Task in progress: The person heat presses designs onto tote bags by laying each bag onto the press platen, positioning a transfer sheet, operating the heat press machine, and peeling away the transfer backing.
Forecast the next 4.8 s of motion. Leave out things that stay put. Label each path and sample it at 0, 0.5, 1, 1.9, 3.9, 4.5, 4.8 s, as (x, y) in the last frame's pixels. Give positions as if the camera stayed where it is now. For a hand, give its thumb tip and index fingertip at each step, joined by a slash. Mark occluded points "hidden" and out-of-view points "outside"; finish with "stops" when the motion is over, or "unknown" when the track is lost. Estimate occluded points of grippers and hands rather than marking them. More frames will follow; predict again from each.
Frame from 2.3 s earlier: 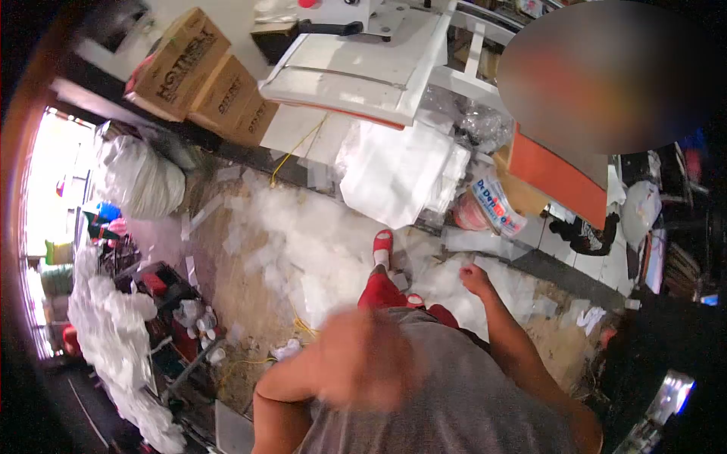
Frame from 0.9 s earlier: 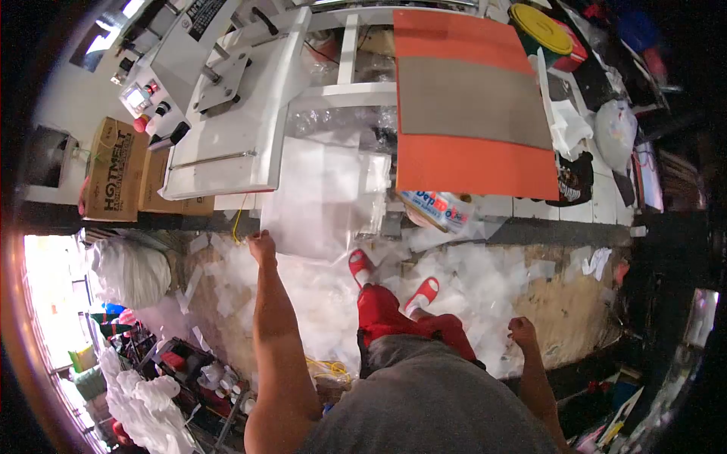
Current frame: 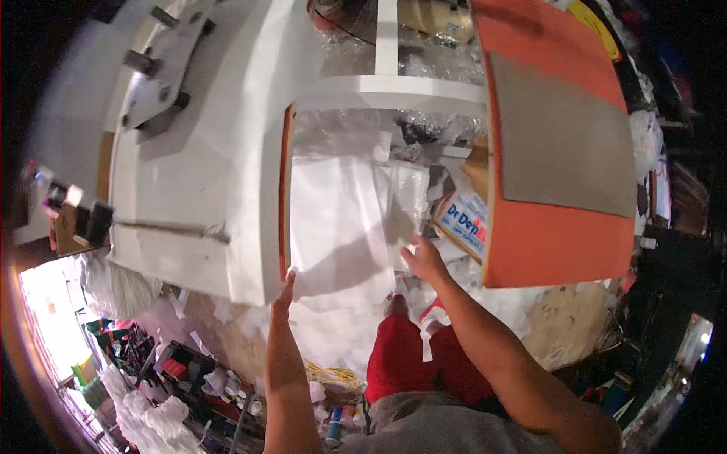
white tote bag: (338, 227) (330, 225) (329, 211) (346, 225) hidden (584, 157) (585, 164)
left hand: (295, 269)/(281, 270) (303, 279)/(300, 277) (300, 249)/(284, 245) (303, 260)/(293, 260) unknown
right hand: (400, 248)/(413, 235) (359, 193)/(361, 185) (365, 223)/(386, 203) (398, 241)/(409, 229) unknown

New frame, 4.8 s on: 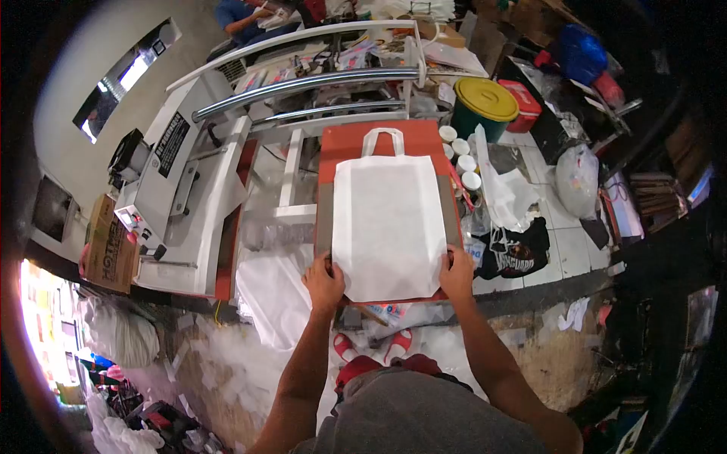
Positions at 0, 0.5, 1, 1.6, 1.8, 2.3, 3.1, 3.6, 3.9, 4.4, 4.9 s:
printed DepED transfer sheet: hidden hidden hidden hidden hidden hidden (393, 309) (399, 309) (389, 316) (402, 255) (352, 222)
gray-brown platen pad: (389, 218) (388, 215) (388, 216) (388, 217) (388, 217) (326, 214) stops
left hand: (334, 264)/(327, 250) (320, 250)/(315, 245) (321, 250)/(316, 248) (330, 261)/(325, 262) (330, 260)/(326, 260) (313, 270)/(313, 267) (300, 451)/(295, 452) (314, 383)/(313, 379) (360, 362)/(359, 346) (352, 260)/(353, 256) (280, 231)/(284, 224)
right hand: (445, 254)/(449, 246) (454, 241)/(460, 240) (457, 241)/(461, 243) (446, 253)/(452, 254) (446, 254)/(452, 253) (467, 253)/(469, 256) (407, 294)/(410, 287) (414, 295)/(417, 292) (392, 342)/(390, 338) (439, 223)/(439, 222) (394, 181)/(393, 177)

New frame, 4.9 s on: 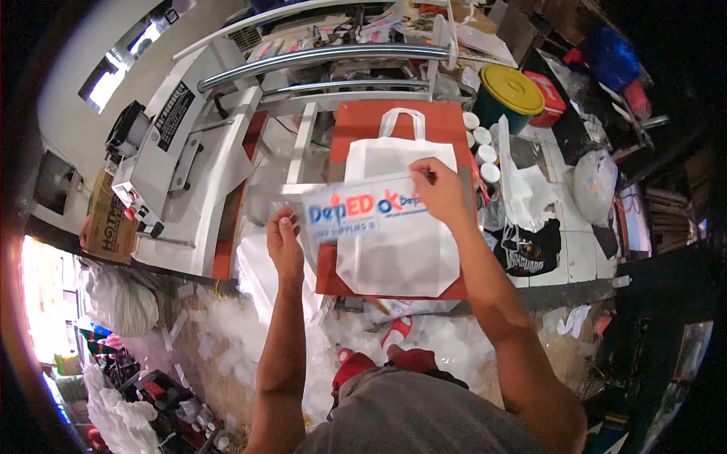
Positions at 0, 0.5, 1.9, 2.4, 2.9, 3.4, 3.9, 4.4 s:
printed DepED transfer sheet: (363, 210) (398, 202) stops
white sliding heat press head: (179, 170) (179, 170) (179, 170) (179, 170) (179, 170) (188, 176) (208, 174) (263, 168)
left hand: (284, 216)/(289, 207) (339, 222)/(336, 207) (354, 229)/(352, 210) (289, 287)/(284, 276) (216, 331)/(216, 326) (160, 227)/(157, 221) (187, 229)/(185, 227) (233, 288)/(229, 276)
right hand: (414, 171)/(413, 166) (445, 193)/(455, 179) (429, 234)/(441, 213) (395, 227)/(402, 214) (232, 180)/(233, 181) (420, 365)/(428, 367) (378, 339)/(385, 336) (236, 269)/(227, 242)

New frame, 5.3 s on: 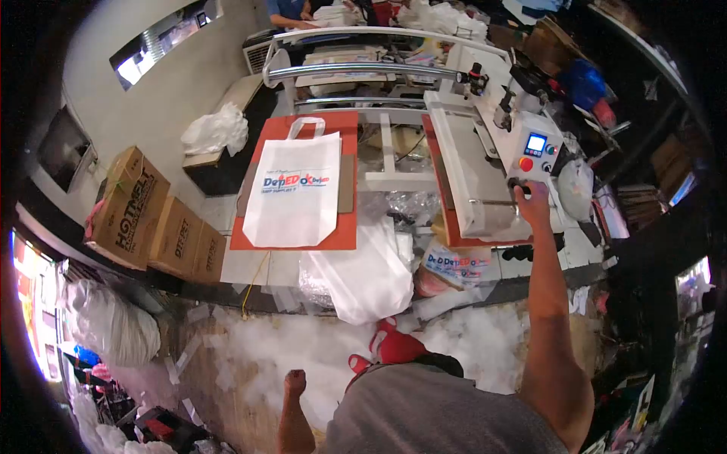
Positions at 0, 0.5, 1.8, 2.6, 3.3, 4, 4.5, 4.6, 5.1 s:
white tote bag: (366, 272) (366, 272) (366, 272) (371, 273) (382, 290) (278, 111) (292, 187) stops
clear transfer backing film: (294, 180) (294, 180) (209, 219) hidden hidden hidden hidden hidden hidden
left hand: (305, 372)/(302, 371) (314, 314)/(311, 316) (202, 242)/(199, 244) (304, 355)/(303, 356) (342, 296)/(330, 281) (230, 162)/(232, 143) (248, 219)/(248, 203) (248, 219)/(248, 203) (265, 164)/(264, 147)
right hand: (517, 186)/(525, 182) (517, 185)/(523, 176) (393, 253)/(404, 249) (399, 272)/(410, 267) (415, 281)/(432, 258) (322, 123)/(321, 115) (329, 194)/(330, 187) (329, 195)/(330, 187) (319, 159)/(330, 142)

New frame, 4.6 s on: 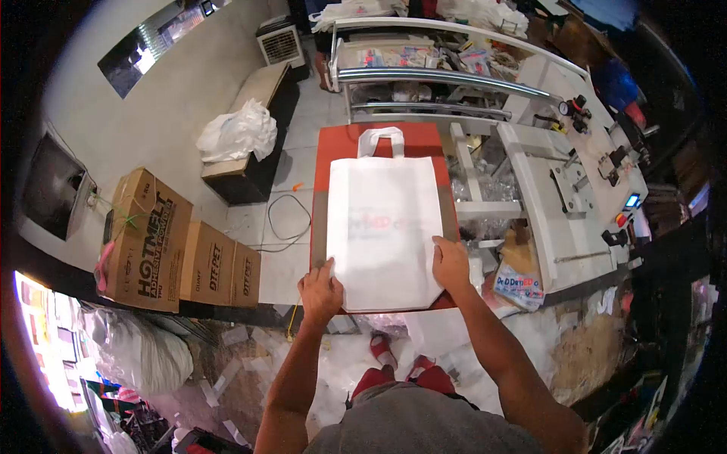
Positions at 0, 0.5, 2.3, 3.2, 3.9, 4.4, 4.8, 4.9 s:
printed DepED transfer sheet: hidden hidden (509, 282) (518, 287) (403, 234) (382, 221) stops
left hand: (333, 278)/(330, 257) (348, 204)/(344, 181) (428, 365)/(426, 363) (486, 336)/(482, 324) (374, 234)/(370, 234) (347, 228)/(337, 213) (349, 250)/(346, 232) (349, 250)/(346, 231)
right hand: (438, 246)/(436, 236) (418, 197)/(428, 175) (514, 276)/(518, 276) (510, 299)/(511, 299) (449, 267)/(451, 257) (413, 250)/(420, 230) stops

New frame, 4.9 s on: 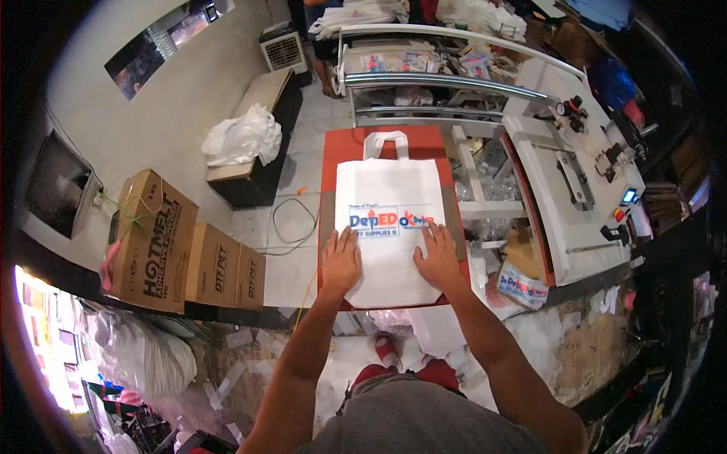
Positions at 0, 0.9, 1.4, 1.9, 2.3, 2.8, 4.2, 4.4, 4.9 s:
white tote bag: (437, 329) (437, 329) (437, 329) (437, 329) (437, 329) (437, 329) (450, 308) (449, 302) (449, 301)
white sliding heat press head: (577, 184) (577, 184) (581, 179) (562, 181) (536, 190) (478, 220) (430, 237) (443, 234) (423, 242)
left hand: (357, 248)/(354, 230) (350, 247)/(345, 229) (284, 345)/(280, 341) (314, 371)/(312, 373) (352, 358)/(349, 359) (414, 409)/(412, 410) (443, 353)/(440, 351) (463, 262)/(454, 254) (438, 243)/(426, 247)
right hand: (419, 247)/(428, 225) (427, 245)/(436, 223) (601, 223)/(612, 219) (578, 227)/(587, 227) (547, 248)/(551, 241) (483, 277)/(478, 246) (485, 315)/(488, 314) (483, 324)/(488, 322) (476, 316)/(482, 314)

